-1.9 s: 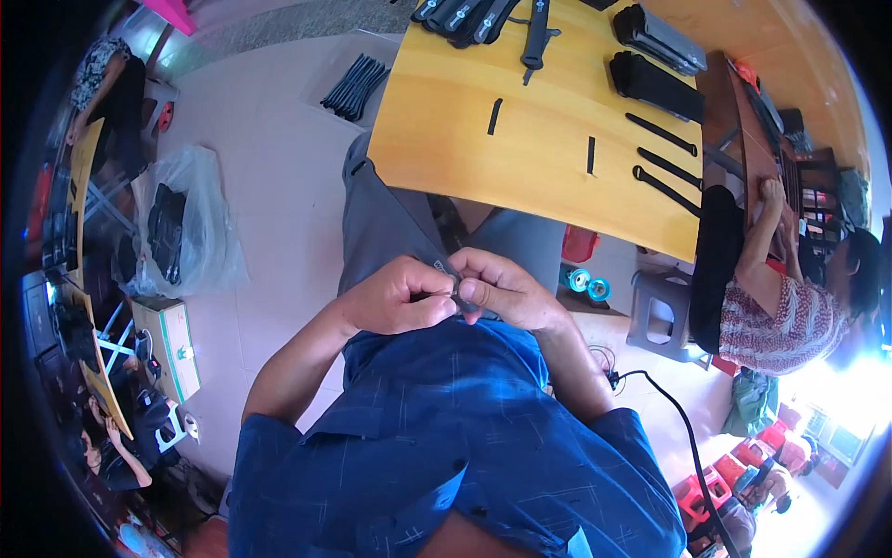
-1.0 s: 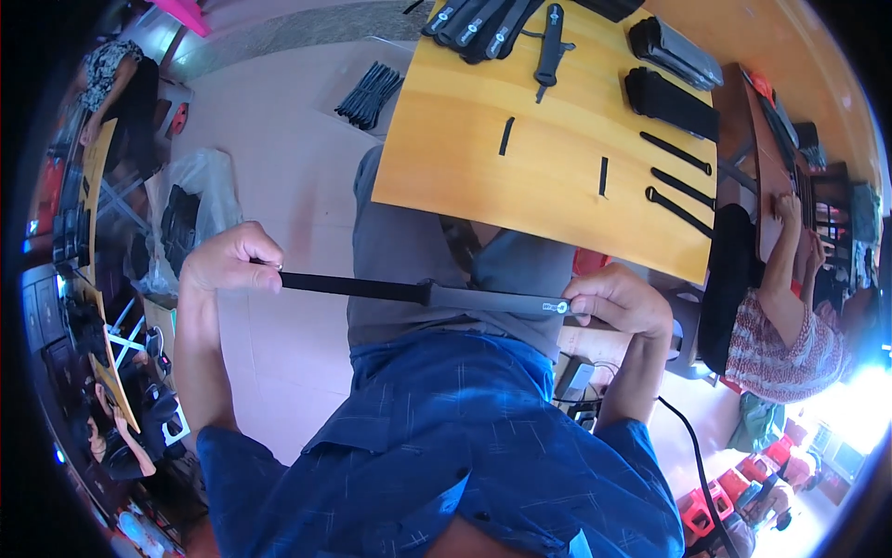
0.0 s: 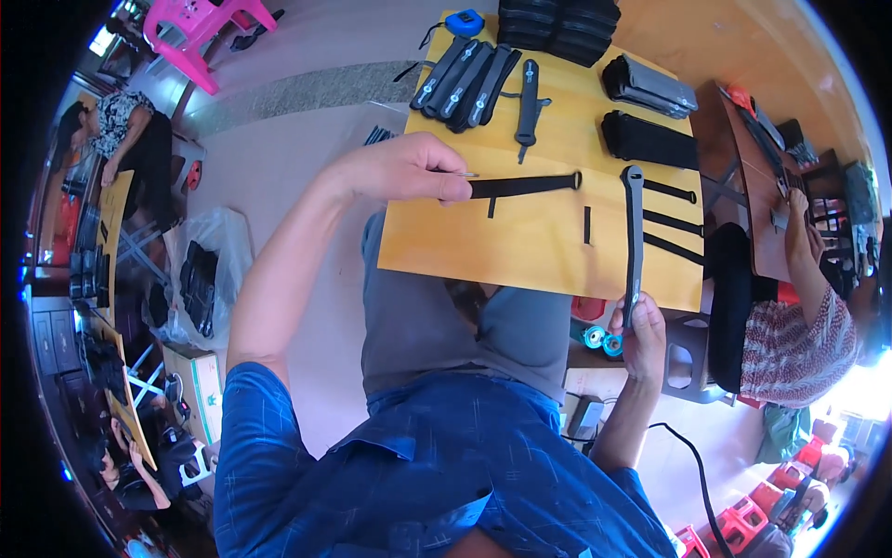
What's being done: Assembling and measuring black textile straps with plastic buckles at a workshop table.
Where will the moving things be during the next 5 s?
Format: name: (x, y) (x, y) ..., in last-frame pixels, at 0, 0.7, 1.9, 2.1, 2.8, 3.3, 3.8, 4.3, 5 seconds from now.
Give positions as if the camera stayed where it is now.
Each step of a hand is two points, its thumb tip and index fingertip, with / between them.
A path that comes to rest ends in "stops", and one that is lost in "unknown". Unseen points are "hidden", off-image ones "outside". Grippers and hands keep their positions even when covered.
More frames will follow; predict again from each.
black strap with buckle: (519, 186) (457, 140) stops
gray-and-black logo strap with buckle: (634, 244) (611, 238) (549, 297) (528, 281) (469, 270) stops
small metal pick tool: (467, 174) (404, 138) hidden hidden (427, 250) (445, 273) (454, 272) stops
left hand: (465, 191)/(432, 196) (413, 150)/(389, 157) (488, 312)/(490, 292) (466, 290)/(465, 277) (426, 263)/(426, 255) (436, 279)/(433, 278) (445, 276)/(441, 275) stops
right hand: (641, 302)/(620, 303) (623, 295)/(603, 297) (497, 319)/(492, 315) (483, 331)/(488, 316) (470, 275)/(470, 263) stops

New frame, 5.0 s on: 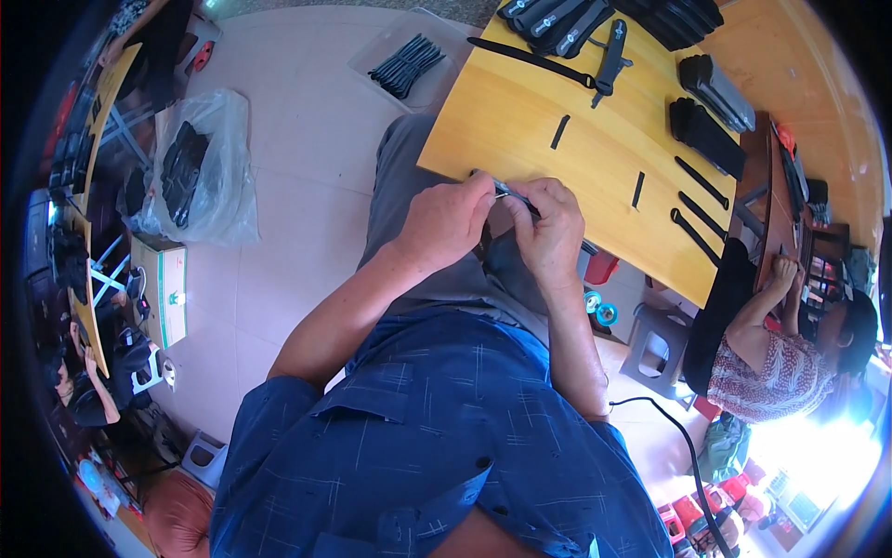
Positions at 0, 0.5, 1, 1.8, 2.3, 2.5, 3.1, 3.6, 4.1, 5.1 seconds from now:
gray-and-black logo strap with buckle: (519, 197) (517, 197) (514, 201) (503, 196) (512, 195) (523, 194) (602, 238) (613, 243) (604, 233) (557, 229)
left hand: (490, 198)/(485, 197) (490, 196)/(490, 171) (487, 197)/(489, 180) (467, 185)/(477, 173) (468, 167)/(477, 165) (476, 178)/(485, 175) (522, 230)/(534, 223) (520, 246)/(529, 243) (534, 273)/(525, 261) (511, 311)/(499, 303)
right hand: (511, 200)/(516, 191) (511, 202)/(515, 191) (510, 205)/(514, 194) (506, 206)/(511, 195) (509, 198)/(512, 190) (528, 200)/(532, 188) (537, 228)/(520, 224) (527, 251)/(521, 249) (529, 268)/(517, 264) (514, 307)/(494, 312)

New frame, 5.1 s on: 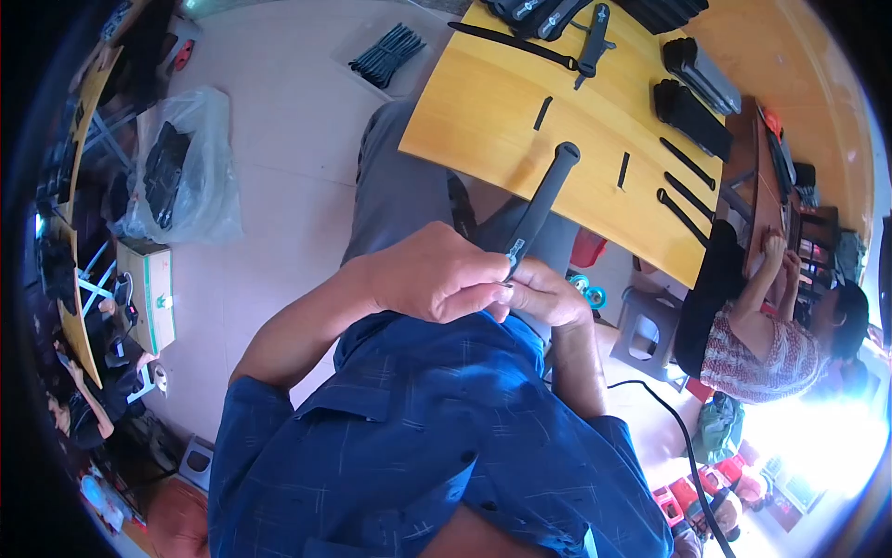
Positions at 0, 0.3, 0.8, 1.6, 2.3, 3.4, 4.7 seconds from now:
gray-and-black logo strap with buckle: (541, 209) (541, 203) (519, 171) (418, 200) (261, 194) (266, 171) (572, 229)
thin gray cover strip: hidden hidden hidden (490, 240) (574, 269) (645, 67) (645, 67)
left hand: (497, 295)/(484, 286) (493, 300)/(471, 285) (498, 282)/(472, 275) (430, 272)/(377, 257) (170, 161)/(182, 160) (205, 188)/(219, 194) (461, 66)/(465, 64)
right hand: (500, 290)/(480, 297) (486, 291)/(478, 294) (488, 268)/(481, 282) (496, 271)/(510, 279) (669, 288)/(651, 292) (635, 106)/(622, 106) (588, 212)/(569, 204)

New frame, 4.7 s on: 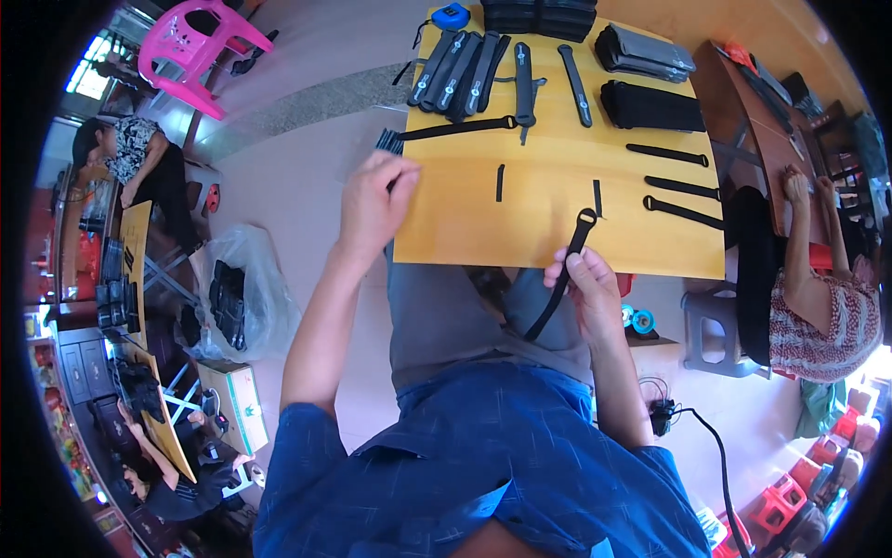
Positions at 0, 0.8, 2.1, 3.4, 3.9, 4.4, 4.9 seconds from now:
gray-and-black logo strap with buckle: (564, 276) (568, 275) (512, 270) (543, 173) stops
left hand: (411, 175)/(414, 172) (446, 88)/(450, 75) (470, 262)/(480, 252) (481, 163)/(476, 157) (490, 169)/(486, 164) stops
right hand: (573, 254)/(555, 254) (575, 262)/(557, 263) (546, 281)/(540, 264) (610, 178)/(608, 175) (615, 182)/(614, 181) stops

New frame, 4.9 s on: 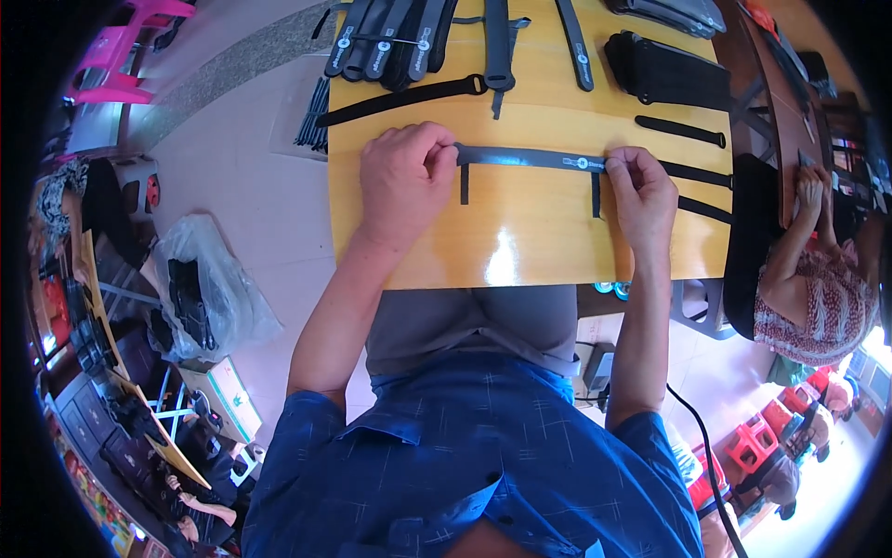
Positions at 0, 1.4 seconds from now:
left hand: (450, 152)/(448, 149) (502, 220)/(476, 140)
right hand: (611, 160)/(613, 157) (487, 201)/(506, 140)

